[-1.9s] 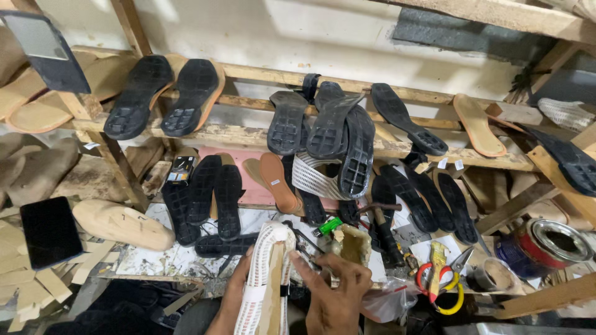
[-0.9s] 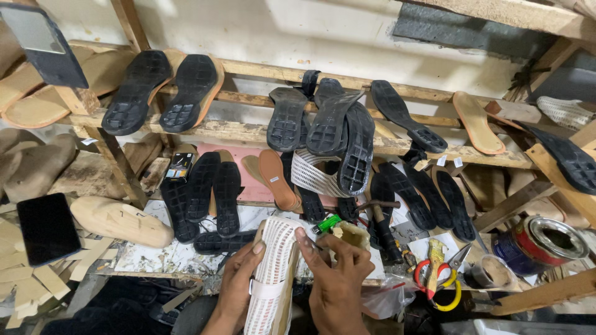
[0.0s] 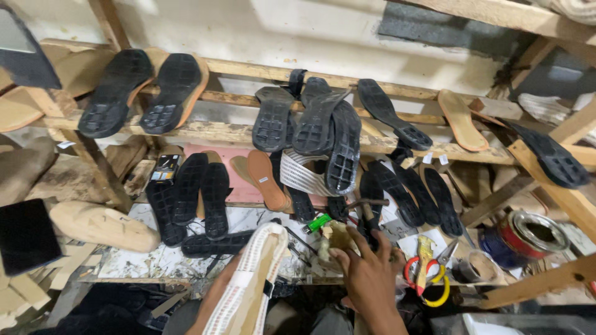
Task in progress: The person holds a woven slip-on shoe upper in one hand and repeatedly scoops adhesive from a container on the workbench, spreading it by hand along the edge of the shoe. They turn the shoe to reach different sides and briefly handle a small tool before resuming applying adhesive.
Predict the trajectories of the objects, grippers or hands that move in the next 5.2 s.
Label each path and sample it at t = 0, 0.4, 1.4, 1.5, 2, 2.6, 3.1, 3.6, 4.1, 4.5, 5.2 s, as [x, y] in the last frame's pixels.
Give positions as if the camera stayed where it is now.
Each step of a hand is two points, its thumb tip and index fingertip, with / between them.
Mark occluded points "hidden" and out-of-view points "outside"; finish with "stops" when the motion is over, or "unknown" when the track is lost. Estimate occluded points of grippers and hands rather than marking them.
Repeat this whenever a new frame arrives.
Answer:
white woven slip-on shoe: [250, 287] [266, 287] [262, 287] [262, 288] [254, 291] [244, 278] [262, 278] [266, 278] [268, 277] [265, 274] [262, 279]
left hand: [239, 249]/[259, 247] [255, 253]/[270, 254] [258, 250]/[269, 259] [257, 253]/[269, 261] [257, 265]/[271, 252] [228, 254]/[252, 252] [254, 246]/[272, 249] [256, 246]/[264, 235] [259, 242]/[267, 235] [257, 241]/[259, 228] [257, 248]/[269, 241]
right hand: [336, 256]/[338, 247] [308, 277]/[299, 242] [328, 267]/[296, 249] [317, 274]/[287, 264] [305, 286]/[282, 272] [332, 257]/[336, 250] [302, 280]/[293, 245] [305, 275]/[295, 239] [298, 291]/[290, 256] [300, 296]/[284, 267] [324, 263]/[306, 235]

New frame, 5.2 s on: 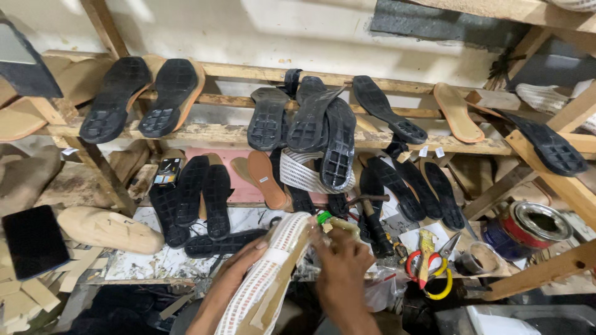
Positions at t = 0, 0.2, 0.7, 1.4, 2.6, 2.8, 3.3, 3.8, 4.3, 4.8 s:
left hand: [259, 246]/[271, 240] [261, 246]/[277, 250] [240, 246]/[264, 246] [259, 246]/[267, 234] [259, 247]/[264, 233] [259, 246]/[268, 235] [248, 244]/[257, 235] [251, 251]/[245, 237] [251, 248]/[260, 243] [256, 245]/[257, 236]
right hand: [326, 260]/[307, 232] [314, 278]/[279, 267] [296, 289]/[288, 258] [302, 292]/[290, 256] [292, 299]/[259, 298] [286, 306]/[261, 299] [323, 272]/[318, 239] [349, 245]/[338, 228] [344, 252]/[350, 243] [293, 296]/[277, 275]

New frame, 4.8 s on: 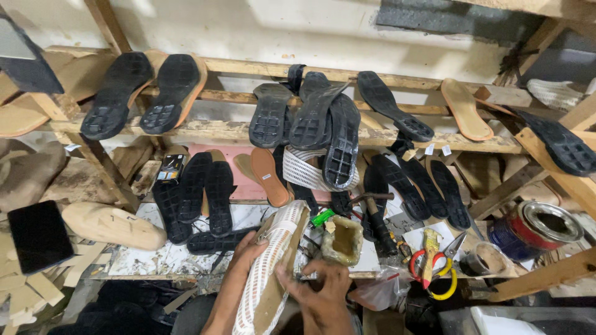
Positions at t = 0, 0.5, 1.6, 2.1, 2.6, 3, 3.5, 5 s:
white woven slip-on shoe: [271, 270] [272, 272] [261, 268] [272, 265] [272, 266] [272, 266] [273, 270] [256, 251]
left hand: [258, 242]/[260, 233] [263, 241]/[260, 233] [237, 241]/[268, 243] [264, 238]/[271, 234] [265, 232]/[271, 231] [267, 232]/[270, 226] [270, 233]/[254, 230] [261, 271]/[233, 226]
right hand: [295, 294]/[279, 273] [303, 289]/[282, 267] [327, 253]/[343, 232] [309, 284]/[300, 262] [304, 295]/[273, 269] [304, 293]/[273, 276] [288, 297]/[271, 281] [327, 254]/[343, 229]

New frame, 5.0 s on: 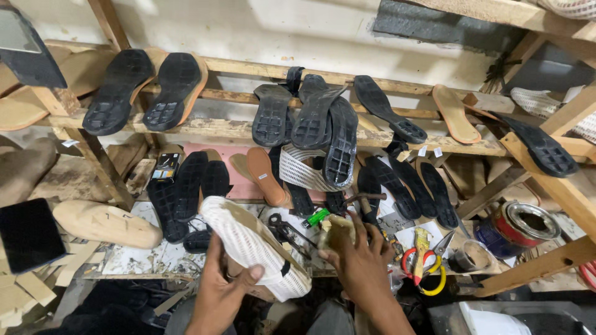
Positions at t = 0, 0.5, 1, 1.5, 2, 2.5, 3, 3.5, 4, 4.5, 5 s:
white woven slip-on shoe: [253, 249] [276, 253] [281, 255] [280, 258] [278, 257] [276, 257] [269, 251] [279, 250] [281, 251] [281, 260] [278, 267]
left hand: [259, 268]/[230, 225] [268, 275]/[265, 241] [265, 271]/[277, 245] [263, 274]/[276, 247] [265, 277]/[272, 244] [267, 276]/[270, 246] [266, 278]/[259, 236] [278, 280]/[273, 237] [279, 283]/[274, 234] [280, 284]/[276, 225] [278, 282]/[277, 228]
right hand: [322, 252]/[337, 228] [345, 245]/[330, 249] [318, 291]/[301, 251] [308, 275]/[310, 262] [316, 273]/[311, 265] [309, 279]/[302, 250] [320, 252]/[320, 223] [340, 242]/[324, 252] [308, 264]/[303, 248] [320, 253]/[298, 228] [319, 242]/[300, 216]

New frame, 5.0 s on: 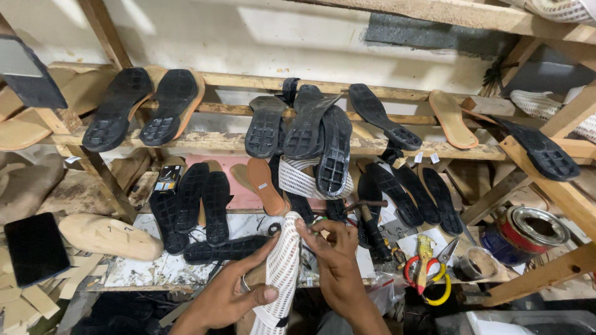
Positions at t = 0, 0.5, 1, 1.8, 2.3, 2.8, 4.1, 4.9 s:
white woven slip-on shoe: [277, 277] [272, 279] [255, 279] [265, 289] [265, 292] [261, 290] [253, 279] [252, 285]
left hand: [276, 293]/[276, 238] [265, 278]/[274, 239] [248, 251]/[263, 240] [262, 261]/[282, 250] [262, 267]/[281, 257] [250, 258]/[275, 267] [236, 243]/[267, 243] [235, 252]/[268, 252]
right hand: [318, 252]/[297, 226] [331, 257]/[308, 233] [324, 256]/[330, 236] [328, 273]/[301, 244] [332, 281]/[303, 247] [289, 316]/[274, 299] [261, 331]/[254, 326] [290, 290]/[271, 277]

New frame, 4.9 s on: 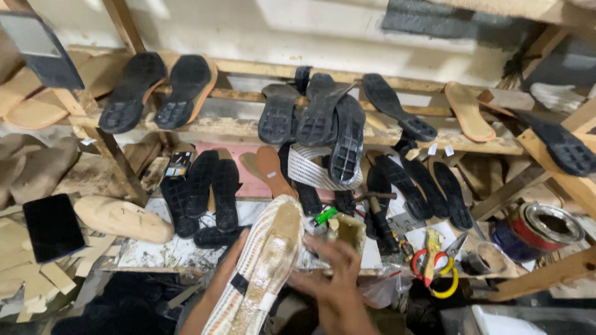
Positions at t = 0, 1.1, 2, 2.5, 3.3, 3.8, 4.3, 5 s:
white woven slip-on shoe: [259, 272] [262, 223] hidden hidden hidden hidden hidden hidden
left hand: [243, 239]/[276, 240] [233, 221]/[206, 175] [179, 239]/[182, 232] [185, 248]/[194, 241] outside/[119, 309] outside outside outside
right hand: [297, 277]/[279, 264] [317, 295]/[375, 237] unknown

